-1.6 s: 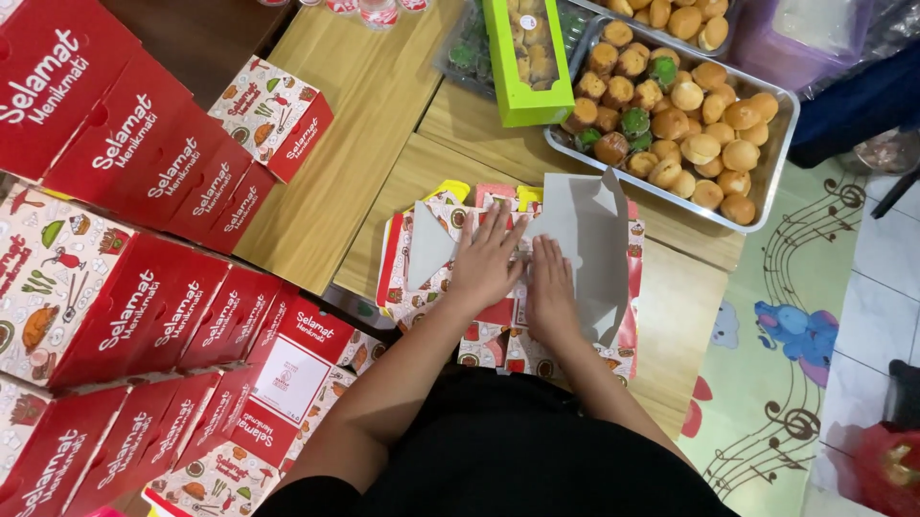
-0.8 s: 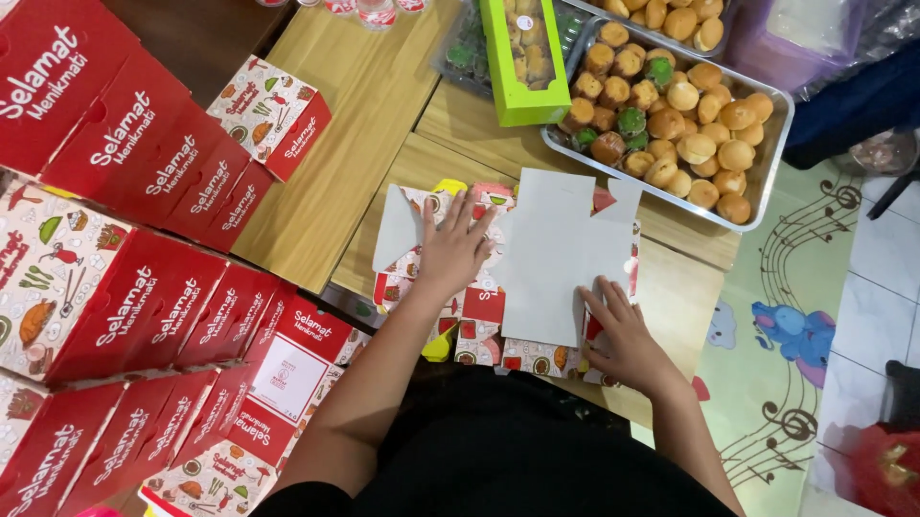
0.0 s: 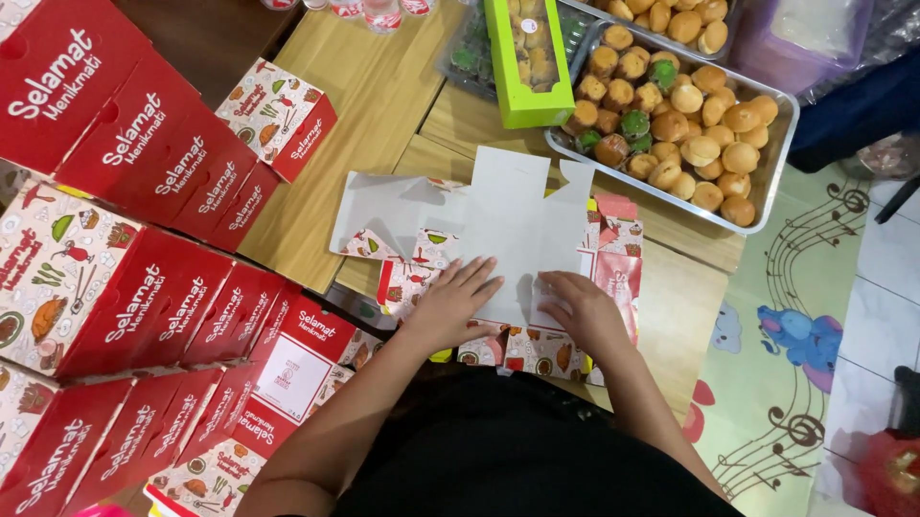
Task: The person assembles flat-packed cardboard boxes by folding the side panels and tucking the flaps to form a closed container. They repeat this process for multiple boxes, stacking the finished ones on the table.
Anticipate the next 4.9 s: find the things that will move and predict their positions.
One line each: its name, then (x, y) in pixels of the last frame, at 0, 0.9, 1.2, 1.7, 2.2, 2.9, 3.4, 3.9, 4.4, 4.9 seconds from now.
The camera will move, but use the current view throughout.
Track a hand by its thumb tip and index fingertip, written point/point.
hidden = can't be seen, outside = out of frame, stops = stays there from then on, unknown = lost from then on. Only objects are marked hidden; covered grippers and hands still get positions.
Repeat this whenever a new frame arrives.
red and white printed cardboard snack box: (492, 241) (488, 228) (488, 204) (486, 206) (485, 213) (482, 217) (480, 223) (480, 223) (471, 224) (470, 227)
left hand: (498, 337)/(501, 283) (529, 238)/(527, 203) (548, 197)/(531, 150) (514, 208)/(510, 210) (541, 238)/(526, 200) (537, 238)/(528, 200) (503, 258)/(504, 228) (502, 271)/(503, 265) (499, 279)/(519, 252) (428, 279)/(430, 279)
right hand: (543, 304)/(540, 279) (564, 273)/(557, 236) (561, 274)/(550, 242) (561, 273)/(576, 229) (563, 237)/(598, 197) (579, 219)/(554, 213) (551, 303)/(589, 255) (542, 296)/(538, 299) (522, 282)/(519, 279) (519, 280)/(525, 281)

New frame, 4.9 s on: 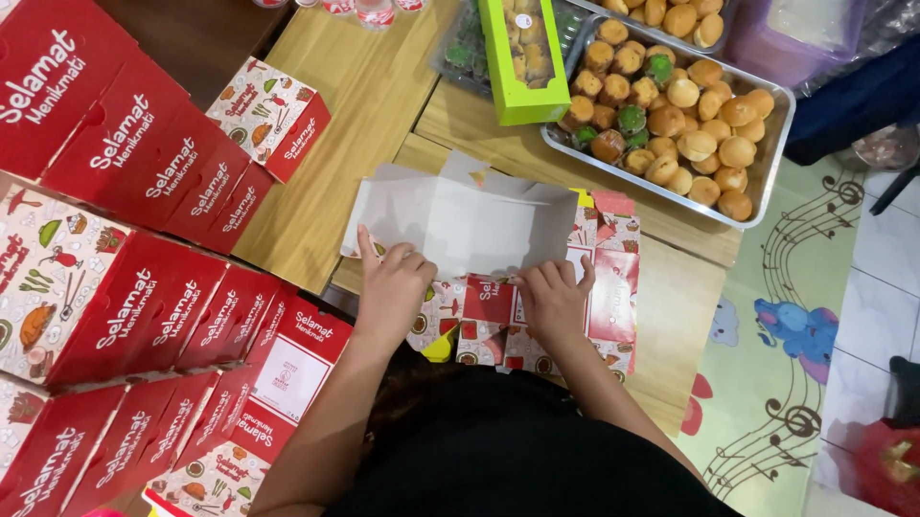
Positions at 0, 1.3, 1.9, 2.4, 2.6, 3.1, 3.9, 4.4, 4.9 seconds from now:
red and white printed cardboard snack box: (467, 225) (477, 227) (478, 219) (466, 256) (467, 254) (522, 217) (525, 222) (525, 221) (533, 226)
left hand: (426, 278)/(427, 278) (498, 272)/(493, 272) (468, 281)/(474, 284) (483, 292)/(466, 255) (456, 343)/(468, 313) (477, 265)/(482, 266) (457, 273)/(470, 267) (462, 265)/(466, 263) (492, 274)/(490, 258)
right hand: (517, 277)/(523, 279) (524, 277)/(525, 282) (593, 264)/(577, 242) (528, 288)/(512, 272) (505, 300)/(495, 299) (519, 276)/(518, 276) (522, 269)/(521, 265) (518, 267)/(518, 266) (504, 276)/(500, 258)

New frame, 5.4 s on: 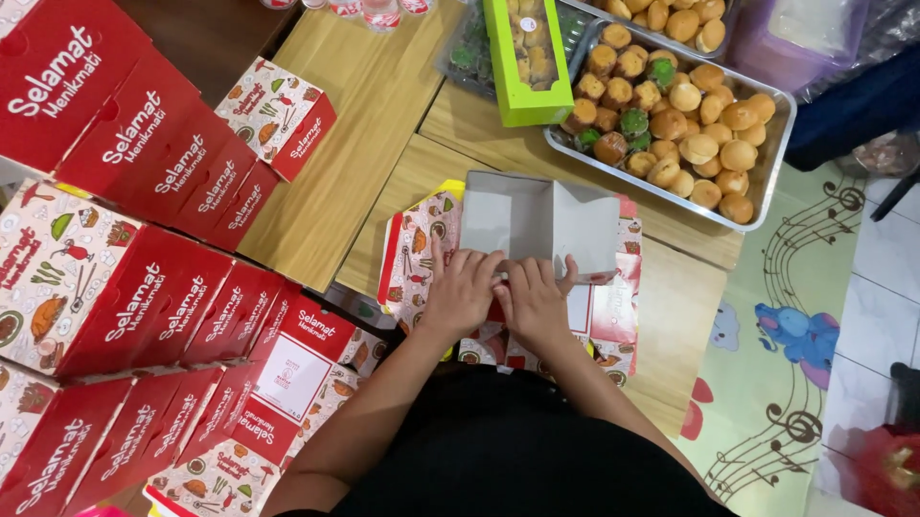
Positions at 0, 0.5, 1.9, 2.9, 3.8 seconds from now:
red and white printed cardboard snack box: (536, 227) (535, 226) (498, 243) (498, 238) (497, 236)
left hand: (500, 276)/(500, 255) (498, 276)/(496, 273) (456, 232)/(445, 214) (534, 276)/(521, 298) (540, 292)/(527, 278)
right hand: (498, 285)/(503, 270) (506, 276)/(507, 277) (556, 255)/(552, 235) (549, 262)/(548, 273) (552, 262)/(549, 273)

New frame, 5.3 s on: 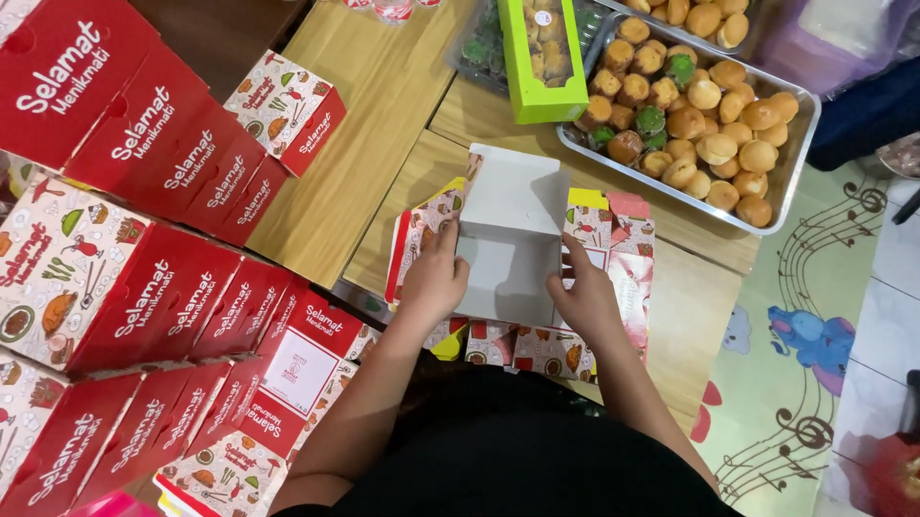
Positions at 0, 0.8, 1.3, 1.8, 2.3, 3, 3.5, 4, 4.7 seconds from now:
red and white printed cardboard snack box: (510, 238) (514, 237) (517, 235) (517, 236) (524, 228) (530, 273) (525, 280) (515, 246) (513, 238)
left hand: (461, 263)/(455, 223) (462, 265)/(462, 224) (461, 259)/(463, 226) (487, 230)/(469, 210) (506, 192)/(468, 137) (465, 286)/(483, 255) (484, 301)/(482, 246) (470, 276)/(476, 223) (470, 281)/(456, 238)
right hand: (553, 279)/(565, 238) (567, 271)/(572, 237) (571, 264)/(574, 237) (562, 252)/(574, 226) (577, 196)/(598, 150) (581, 304)/(582, 267) (573, 307)/(561, 276) (557, 273)/(556, 240) (557, 295)/(570, 271)

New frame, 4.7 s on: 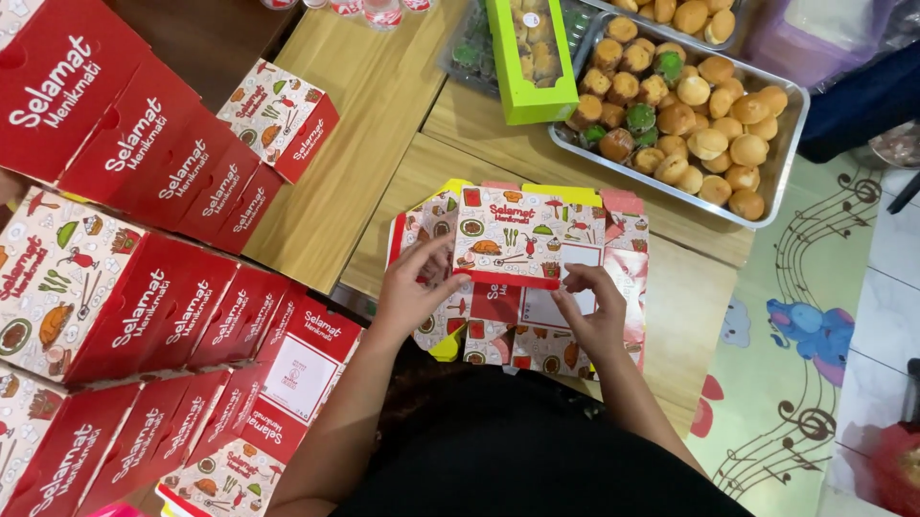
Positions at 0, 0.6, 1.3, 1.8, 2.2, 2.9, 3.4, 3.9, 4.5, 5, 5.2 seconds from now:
red and white printed cardboard snack box: (509, 236) (512, 227) (513, 227) (510, 227) (510, 227) (308, 102) (287, 74) (287, 72) (264, 79) (259, 75) (258, 74)
left hand: (467, 279)/(453, 237) (463, 264)/(461, 249) (462, 259)/(462, 253) (460, 263)/(462, 261) (491, 305)/(448, 209) (355, 156)/(285, 120) (322, 118)/(268, 93) (305, 102)/(293, 89) (265, 111)/(271, 104) (260, 119)/(263, 109) (258, 123)/(267, 116)
right hand: (555, 291)/(568, 266) (559, 269)/(555, 259) (556, 270)/(554, 263) (555, 272)/(553, 266) (562, 267)/(566, 243) (544, 266)/(536, 250) (536, 270)/(526, 258) stops

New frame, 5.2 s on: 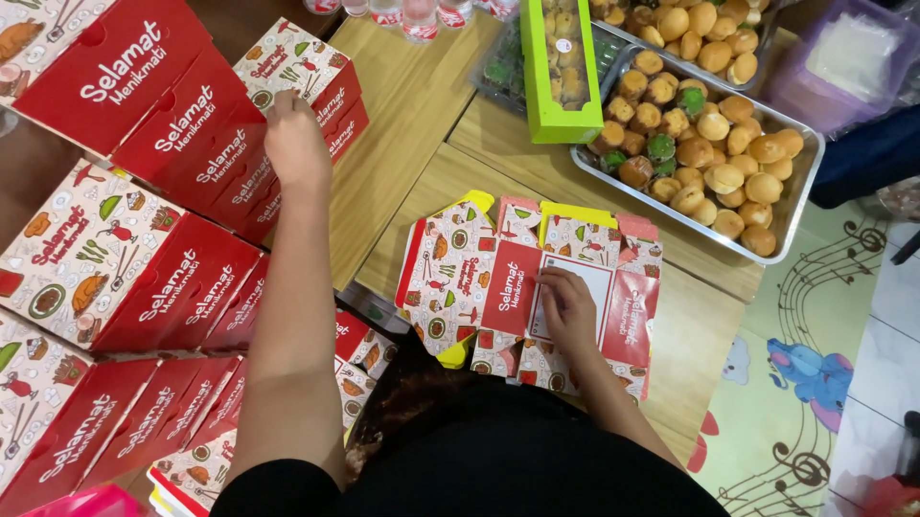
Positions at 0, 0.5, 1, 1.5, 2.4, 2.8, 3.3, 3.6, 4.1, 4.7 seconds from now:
flat red and white printed box blank: (533, 292) (533, 292) (533, 291) (535, 291) (543, 294) (550, 298) (567, 306) (563, 320) (564, 342) (619, 312)
left hand: (290, 120)/(299, 115) (298, 129)/(307, 103) (475, 261)/(455, 224) (469, 257)/(437, 223) (441, 243)/(424, 218) (455, 246)/(432, 215) (444, 239)/(425, 221) (429, 229)/(429, 228) (452, 251)/(447, 238) (426, 239)/(422, 199)
right hand: (545, 288)/(537, 278) (545, 288)/(537, 278) (600, 285)/(632, 266) (614, 289)/(658, 270) (648, 291)/(668, 281) (670, 296)/(665, 284) (739, 316)/(737, 313) (711, 286)/(715, 281) (690, 300)/(687, 301) (821, 328)/(822, 323)

